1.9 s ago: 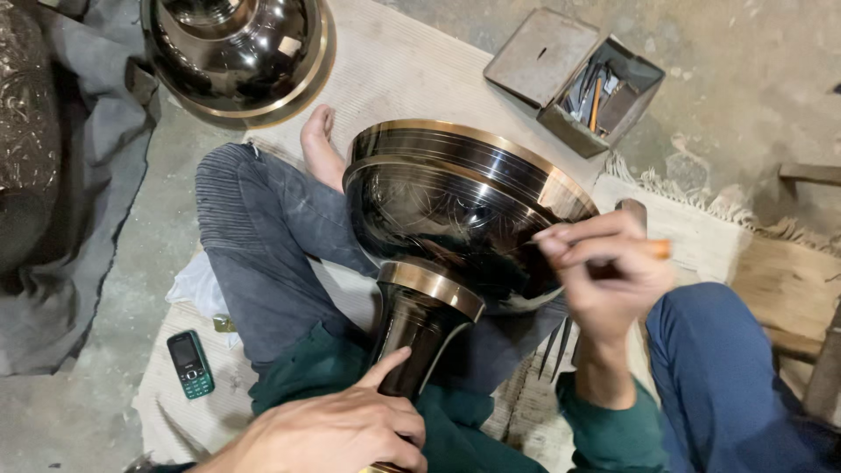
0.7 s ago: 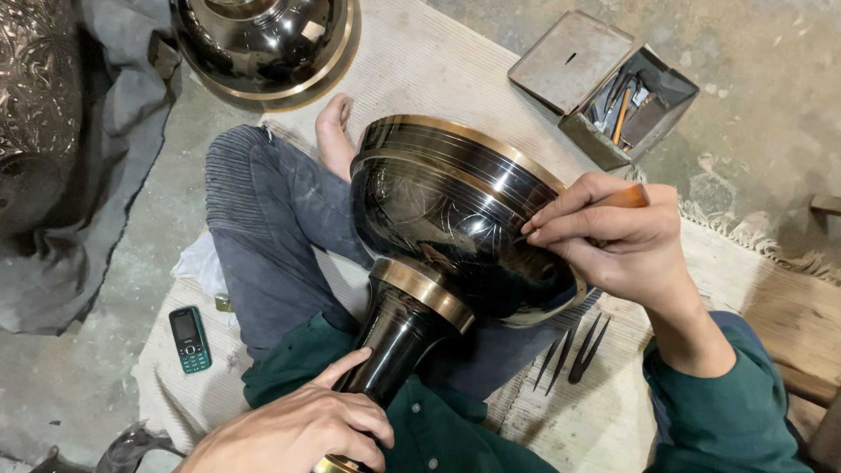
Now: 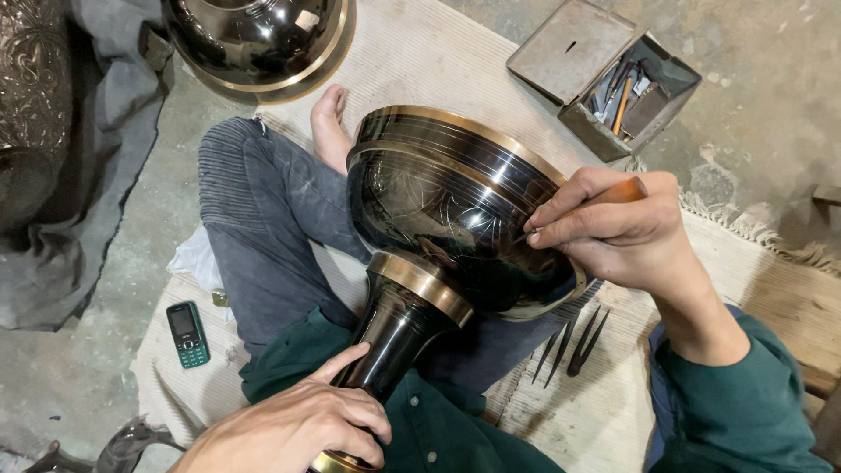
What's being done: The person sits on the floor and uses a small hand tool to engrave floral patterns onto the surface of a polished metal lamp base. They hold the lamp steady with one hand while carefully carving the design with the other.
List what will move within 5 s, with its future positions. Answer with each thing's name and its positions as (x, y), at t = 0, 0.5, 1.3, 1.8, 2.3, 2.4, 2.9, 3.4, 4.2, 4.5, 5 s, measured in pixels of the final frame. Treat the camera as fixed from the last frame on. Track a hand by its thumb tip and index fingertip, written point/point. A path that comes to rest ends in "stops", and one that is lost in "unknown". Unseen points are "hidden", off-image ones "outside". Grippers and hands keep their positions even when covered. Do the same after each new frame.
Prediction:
black and brass lamp base: (444, 242) (446, 243) (456, 261) (448, 254) (442, 250) (453, 252) (454, 259) (455, 255) stops
orange-handled engraving tool: (589, 210) (591, 205) (680, 284) (634, 264) (616, 221) (606, 254) (541, 276) (539, 276) (532, 267) stops
left hand: outside outside (368, 370)/(360, 338) (371, 408)/(393, 313) (397, 394)/(431, 335) (399, 394)/(429, 339) (397, 399)/(427, 343) (394, 404)/(427, 342) (392, 401)/(425, 341) stops
right hand: (550, 232)/(539, 236) (568, 235)/(550, 243) (644, 264)/(650, 250) (605, 250)/(601, 246) (589, 192)/(608, 172) (574, 220)/(598, 215) (509, 229)/(522, 235) (505, 226)/(506, 236) (491, 227)/(491, 237) (497, 226)/(495, 240) (488, 231)/(490, 241)

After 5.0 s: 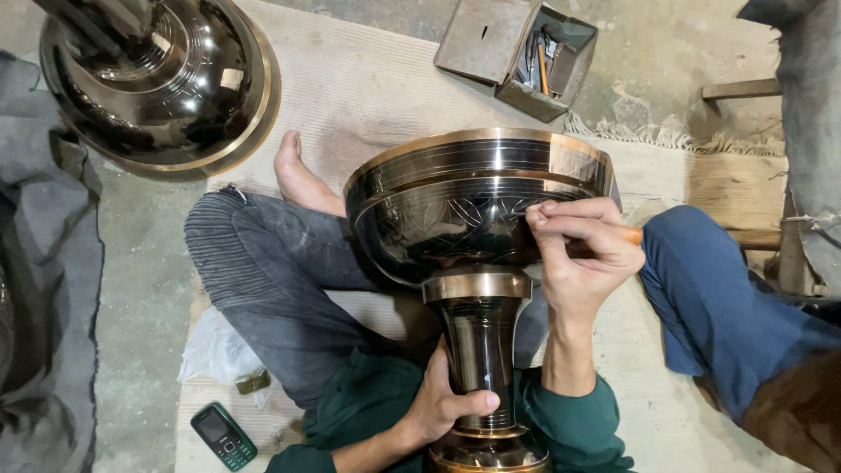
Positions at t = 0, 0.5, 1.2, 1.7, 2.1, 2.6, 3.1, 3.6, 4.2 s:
orange-handled engraving tool: (586, 226) (586, 223) (627, 209) (619, 181) (620, 182) (627, 183) (625, 193) (626, 202) (627, 212)
left hand: (490, 396)/(481, 333) (489, 398)/(479, 332) (491, 384)/(480, 333) (475, 382)/(463, 338) (482, 386)/(467, 346) (483, 386)/(461, 341) (477, 386)/(450, 342) (482, 390)/(460, 341) (485, 388)/(462, 341)
right hand: (530, 210)/(540, 218) (531, 213)/(537, 221) (587, 206)/(620, 176) (575, 197)/(592, 160) (575, 193)/(588, 185) (574, 197)/(610, 212) (575, 202)/(619, 222) (579, 208)/(620, 232) (580, 213)/(619, 241)

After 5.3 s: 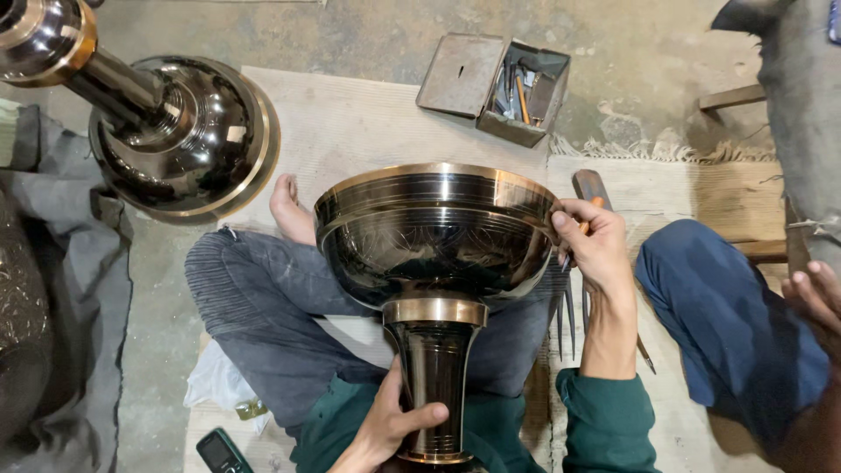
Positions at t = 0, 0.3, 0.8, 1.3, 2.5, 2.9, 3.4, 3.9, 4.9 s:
orange-handled engraving tool: (582, 230) (571, 192) (530, 252) (525, 263) (515, 261) (513, 256) (516, 254) (511, 253) (578, 212)
left hand: (437, 406)/(416, 349) (436, 398)/(437, 358) (431, 402)/(446, 363) (429, 409)/(447, 370) (427, 410)/(444, 369) (428, 411)/(442, 368) (426, 411)/(443, 372) (425, 408)/(440, 367) (441, 405)/(440, 355)
right hand: (553, 214)/(548, 208) (522, 195)/(526, 190) (488, 234)/(500, 228) (482, 233)/(492, 239) (470, 239)/(475, 246) (467, 239)/(472, 246) (469, 241)/(477, 247) (465, 243)/(468, 248) (540, 204)/(546, 189)

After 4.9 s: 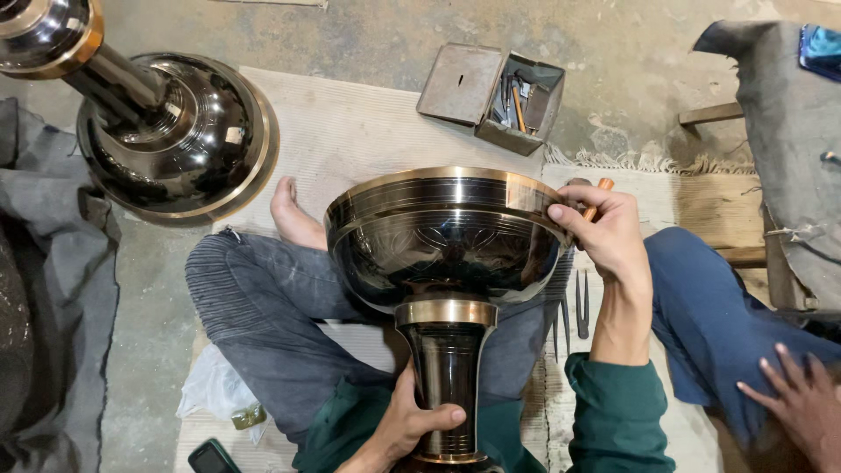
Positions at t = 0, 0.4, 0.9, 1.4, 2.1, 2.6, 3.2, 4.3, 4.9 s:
orange-handled engraving tool: (586, 217) (574, 200) (532, 207) (538, 205) (544, 212) (551, 220) (555, 232) (553, 244) (616, 227)
left hand: (458, 407)/(449, 358) (441, 411)/(444, 366) (440, 410)/(446, 370) (441, 413)/(449, 370) (440, 411)/(437, 367) (443, 412)/(443, 368) (444, 412)/(445, 370) (445, 408)/(446, 365) (445, 400)/(452, 368)
right hand: (550, 209)/(554, 194) (524, 199)/(537, 174) (496, 225)/(496, 198) (498, 224)/(500, 222) (495, 223)/(524, 239) (502, 231)/(540, 249) (506, 234)/(541, 260) (505, 245)/(541, 278) (574, 231)/(593, 224)

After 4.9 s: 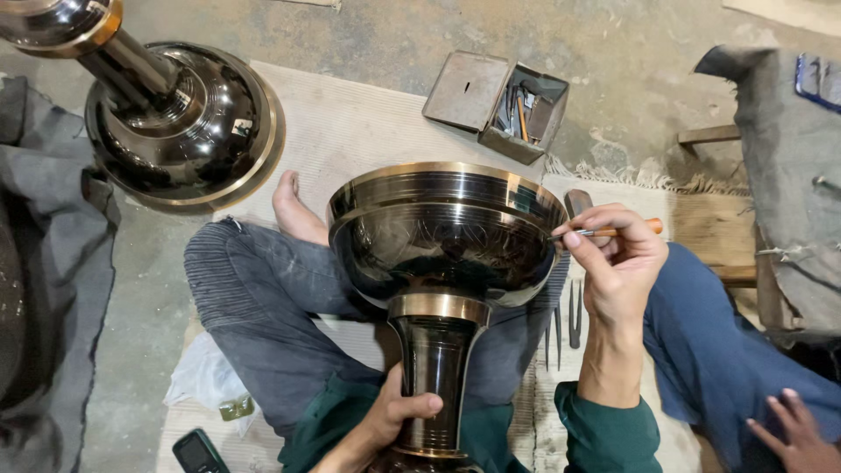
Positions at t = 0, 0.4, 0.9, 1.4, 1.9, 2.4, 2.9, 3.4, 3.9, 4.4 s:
black and brass lamp base: (443, 271) (427, 275) (432, 274) (437, 265) (419, 250) (431, 247) (445, 226) (458, 263) stops
orange-handled engraving tool: (610, 231) (558, 221) (609, 221) (605, 247) (587, 212) (570, 177) (580, 216) (586, 229) (558, 239) (559, 238)
left hand: (435, 399)/(443, 369) (394, 411)/(402, 370) (398, 405)/(406, 369) (410, 379)/(416, 346) (282, 169)/(289, 175) (289, 179)/(288, 184) (289, 158)/(285, 155) (416, 348)/(428, 328) (450, 384)/(472, 353) (456, 385)/(475, 357)
right hand: (569, 234)/(588, 227) (521, 239)/(528, 235) (573, 221)/(581, 216) (562, 244)/(575, 220) (536, 224)/(543, 199) (517, 205)/(528, 171) (536, 216)/(553, 191) (544, 213)/(556, 203) (516, 215)/(528, 217) (514, 214)/(521, 219)

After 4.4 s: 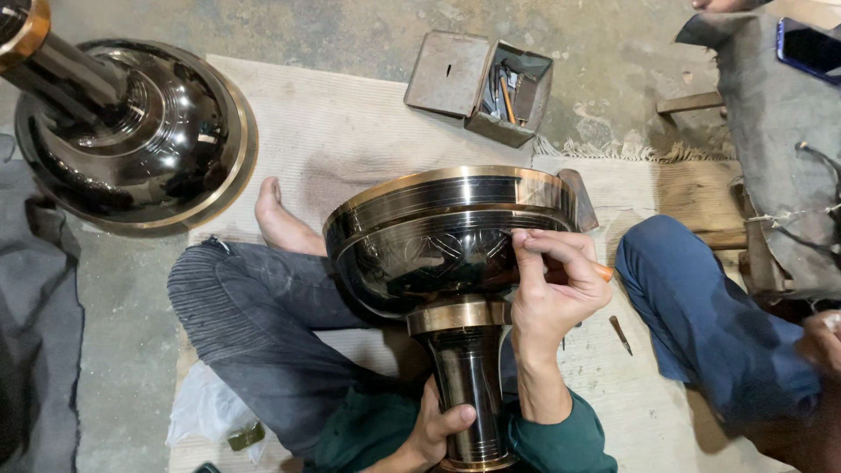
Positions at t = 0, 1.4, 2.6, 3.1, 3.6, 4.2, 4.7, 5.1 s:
orange-handled engraving tool: (565, 258) (561, 254) (549, 250) (606, 213) (585, 198) (536, 204) stops
left hand: (468, 409)/(478, 371) (463, 412)/(475, 373) (464, 407)/(467, 365) (458, 401)/(448, 353) (452, 399)/(462, 369) (452, 403)/(477, 384) (452, 408)/(475, 389) (453, 411)/(477, 392)
right hand: (516, 234)/(525, 241) (508, 243)/(516, 251) (505, 248)/(511, 258) (570, 209)/(573, 192) (535, 207)/(539, 199) (498, 227)/(499, 216) (485, 226)/(488, 222) (488, 223)/(496, 227)

